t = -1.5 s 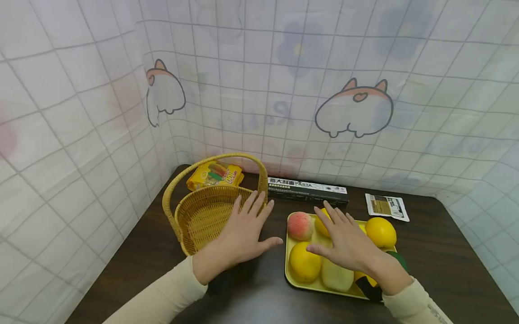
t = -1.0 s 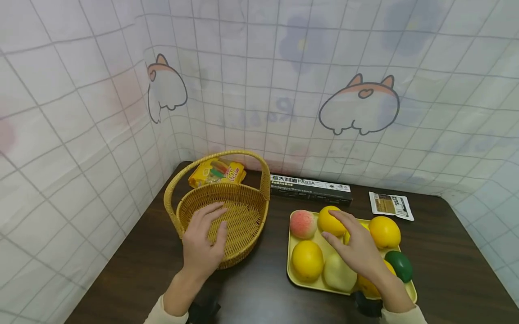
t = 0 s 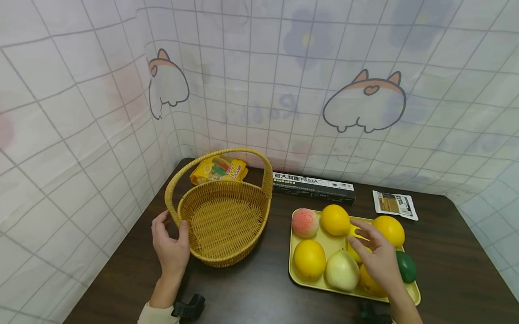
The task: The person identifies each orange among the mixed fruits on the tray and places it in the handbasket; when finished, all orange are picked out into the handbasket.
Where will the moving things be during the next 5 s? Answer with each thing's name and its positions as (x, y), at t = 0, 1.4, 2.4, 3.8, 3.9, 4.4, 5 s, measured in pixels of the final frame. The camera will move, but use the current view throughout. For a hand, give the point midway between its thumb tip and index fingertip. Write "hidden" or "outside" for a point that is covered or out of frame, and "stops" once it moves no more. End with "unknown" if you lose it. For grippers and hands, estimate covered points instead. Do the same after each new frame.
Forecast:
orange: (310, 259) (310, 259) (311, 252) (268, 226) (264, 225) (238, 228) (222, 227)
right hand: (346, 225) (304, 250) (305, 245) (265, 221) (261, 219) (235, 221) (220, 219)

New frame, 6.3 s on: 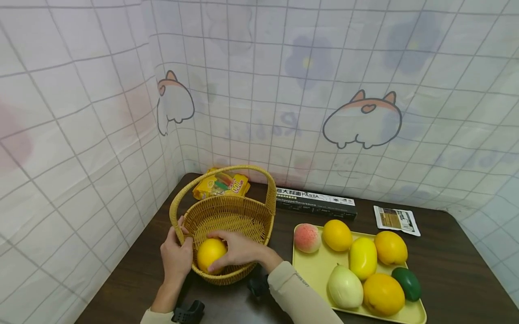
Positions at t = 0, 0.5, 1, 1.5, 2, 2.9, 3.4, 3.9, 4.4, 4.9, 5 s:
right hand: (209, 246) (211, 244) (239, 234) (276, 231) (309, 220) (371, 217) (393, 222) (398, 231) (388, 235) stops

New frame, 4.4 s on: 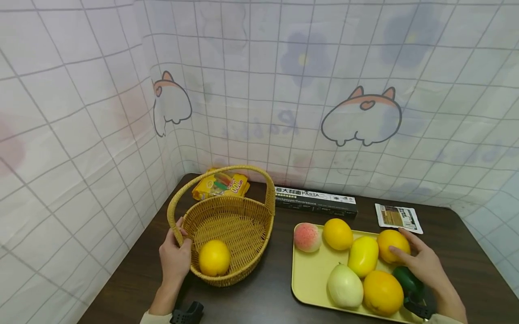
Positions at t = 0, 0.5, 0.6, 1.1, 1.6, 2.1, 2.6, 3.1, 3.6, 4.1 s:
orange: (393, 246) (394, 246) (394, 246) (399, 241) (402, 226) (371, 221) (327, 227) (268, 237) (241, 239) (232, 229)
right hand: (389, 234) (387, 237) (387, 237) (392, 231) (394, 216) (367, 211) (323, 218) (266, 230) (240, 233) (232, 223)

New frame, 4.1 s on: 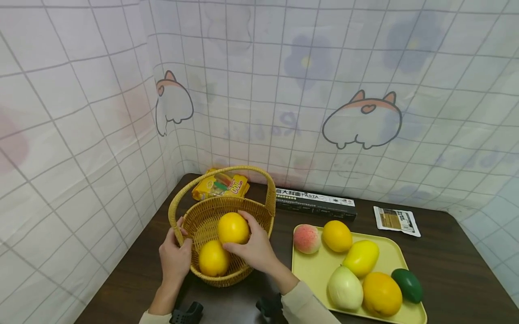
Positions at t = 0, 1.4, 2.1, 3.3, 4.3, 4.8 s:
orange: (234, 229) (221, 225) (218, 229) stops
right hand: (232, 223) (221, 218) (223, 222) (245, 236) (305, 242) (348, 246)

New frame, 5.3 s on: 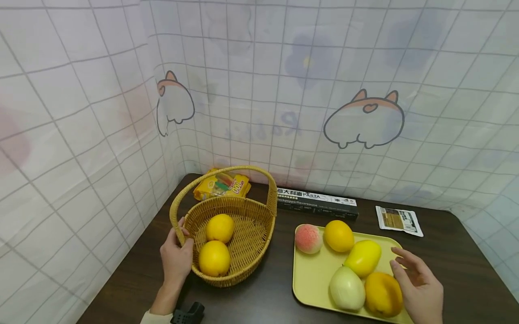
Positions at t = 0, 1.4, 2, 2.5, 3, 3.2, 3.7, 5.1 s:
orange: (384, 294) (383, 295) (384, 296) (395, 288) (393, 276) (388, 271) (355, 255) (251, 249)
right hand: (388, 250) (374, 278) (373, 280) (387, 270) (386, 258) (383, 253) (351, 242) (246, 240)

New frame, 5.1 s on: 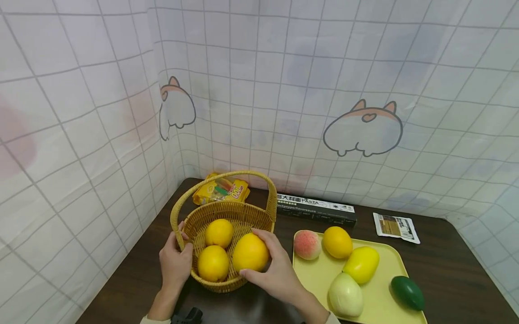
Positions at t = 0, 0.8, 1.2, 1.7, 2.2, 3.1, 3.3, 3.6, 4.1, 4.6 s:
orange: (251, 255) (241, 236) (241, 230) (237, 232) stops
right hand: (246, 245) (239, 227) (239, 221) (237, 222) (235, 224) (277, 229) (289, 227) (305, 224) (336, 221) (335, 228)

